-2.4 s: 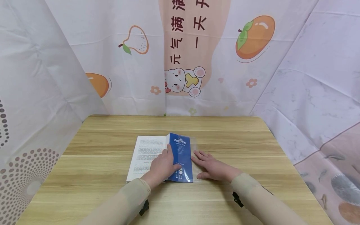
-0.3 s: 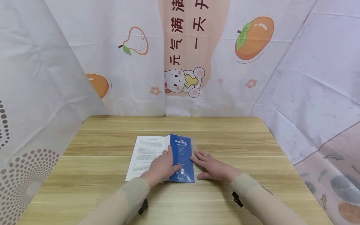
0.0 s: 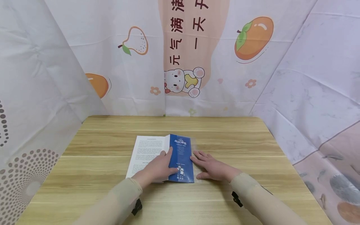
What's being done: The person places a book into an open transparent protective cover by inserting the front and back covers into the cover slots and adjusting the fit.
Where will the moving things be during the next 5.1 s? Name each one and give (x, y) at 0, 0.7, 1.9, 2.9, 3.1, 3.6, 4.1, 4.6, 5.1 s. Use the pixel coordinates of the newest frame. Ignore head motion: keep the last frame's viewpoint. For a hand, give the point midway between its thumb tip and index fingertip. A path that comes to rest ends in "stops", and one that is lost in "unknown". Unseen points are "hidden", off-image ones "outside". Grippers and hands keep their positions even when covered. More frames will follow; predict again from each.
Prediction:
left hand: (178, 160) (175, 173) (177, 172) (178, 173) (178, 173) (176, 173) stops

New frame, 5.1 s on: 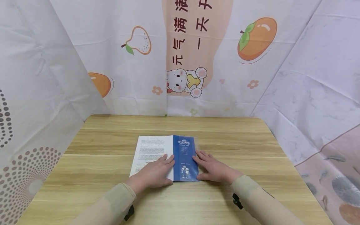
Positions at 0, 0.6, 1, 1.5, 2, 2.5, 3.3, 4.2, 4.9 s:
transparent plastic book cover: (189, 158) (189, 158) (189, 158) (189, 158) (189, 158) (190, 158) (190, 156) (192, 153) (192, 152)

